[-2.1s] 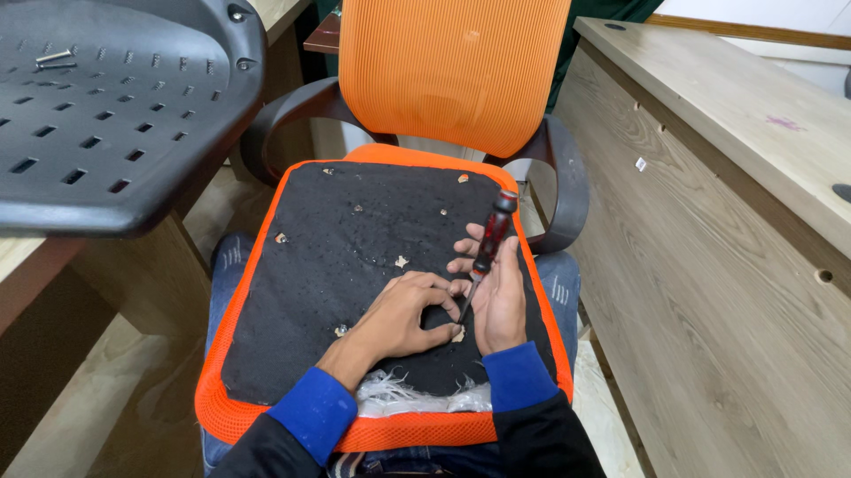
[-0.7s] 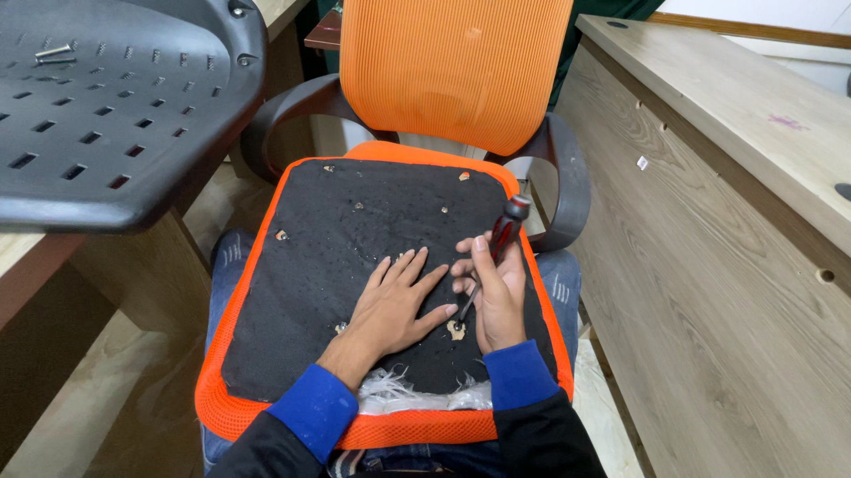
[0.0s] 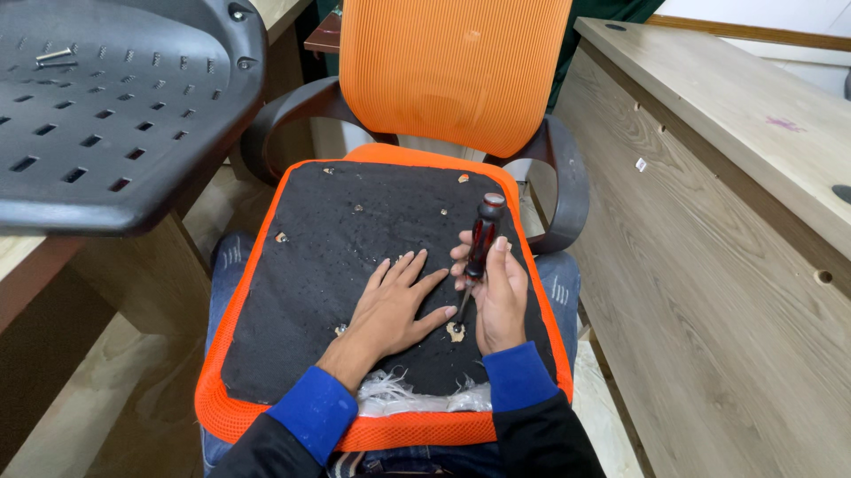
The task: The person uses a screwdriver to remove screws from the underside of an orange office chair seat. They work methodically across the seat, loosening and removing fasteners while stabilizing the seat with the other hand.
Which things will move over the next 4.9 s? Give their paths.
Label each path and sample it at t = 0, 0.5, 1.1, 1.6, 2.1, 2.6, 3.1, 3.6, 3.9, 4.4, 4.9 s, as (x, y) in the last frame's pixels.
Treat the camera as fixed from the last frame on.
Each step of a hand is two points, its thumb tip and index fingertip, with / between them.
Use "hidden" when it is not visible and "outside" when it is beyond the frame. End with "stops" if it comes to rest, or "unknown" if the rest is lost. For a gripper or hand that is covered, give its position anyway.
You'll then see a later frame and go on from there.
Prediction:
red and black screwdriver: (480, 251) (501, 255) (486, 249) (490, 252) (485, 251) (482, 246) (482, 246) (491, 253) (488, 247) (484, 248) (496, 277)
right hand: (504, 238)/(464, 233) (486, 244)/(484, 230) (506, 242)/(475, 231) (509, 244)/(478, 232) (503, 244)/(472, 233) (495, 242)/(472, 231) (488, 242)/(474, 235) (489, 237)/(468, 225) (507, 239)/(478, 228) (504, 241)/(476, 233) (524, 242)/(495, 236)

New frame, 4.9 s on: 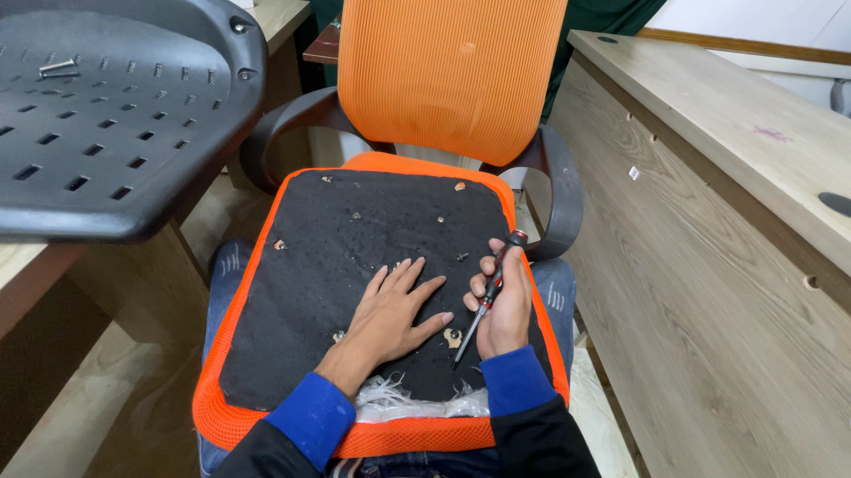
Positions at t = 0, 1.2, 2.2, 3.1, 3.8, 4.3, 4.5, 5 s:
red and black screwdriver: (495, 284) (509, 279) (511, 274) (509, 273) (526, 262) (491, 249) (448, 239) (358, 210)
long black screw: (455, 333) (454, 331) hidden hidden (442, 301) (433, 300) stops
left hand: (448, 320)/(440, 279) (452, 342)/(449, 330) (457, 339)/(446, 323) (463, 324)/(458, 318) (433, 301)/(430, 295) (356, 334)/(362, 301) (307, 338)/(319, 308) (308, 365)/(331, 334)
right hand: (522, 249)/(493, 243) (542, 262)/(509, 261) (528, 262)/(508, 262) (531, 263)/(507, 258) (539, 257)/(520, 242) (493, 242)/(494, 223) (450, 236)/(452, 219) (355, 208)/(351, 189)

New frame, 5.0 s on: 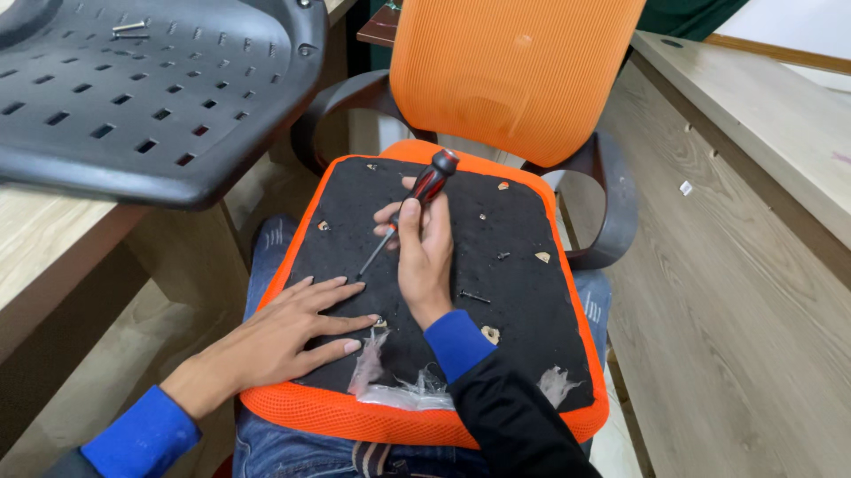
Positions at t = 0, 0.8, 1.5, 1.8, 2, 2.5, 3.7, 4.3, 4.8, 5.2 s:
red and black screwdriver: (414, 203) (410, 231) (421, 245) (435, 248) (440, 248) (429, 246) (395, 239) (404, 241) stops
left hand: (350, 352)/(372, 323) (350, 349)/(373, 320) (348, 341)/(364, 316) (362, 374)/(379, 318) (398, 404)/(395, 355) (429, 440)/(422, 364) (389, 325)/(376, 309) stops
right hand: (411, 202)/(407, 182) (437, 210)/(398, 217) (450, 219)/(411, 249) (476, 221)/(429, 253) (486, 221)/(439, 250) (468, 220)/(420, 254) (412, 227)/(389, 234) (434, 225)/(392, 236) (433, 224)/(389, 256) (431, 227)/(401, 240)

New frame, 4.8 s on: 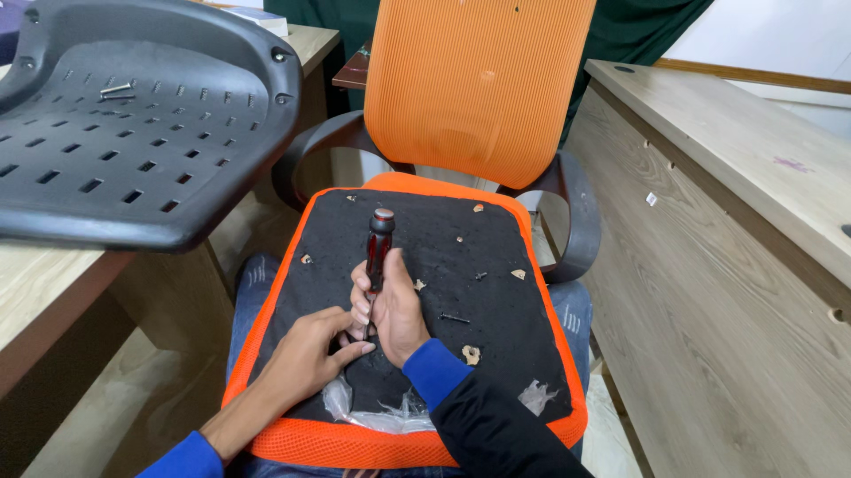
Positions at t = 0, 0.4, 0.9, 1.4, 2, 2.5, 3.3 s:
left hand: (371, 350)/(358, 334) (370, 350)/(358, 335) (372, 352)/(360, 337) (370, 351)/(360, 334) (371, 352)/(364, 332) (370, 353)/(361, 336) (349, 334)/(351, 309)
right hand: (403, 246)/(363, 280) (402, 249)/(375, 265) (408, 246)/(369, 268) (414, 248)/(372, 265) (416, 248)/(377, 261) (405, 244)/(363, 265) (415, 245)/(370, 261)

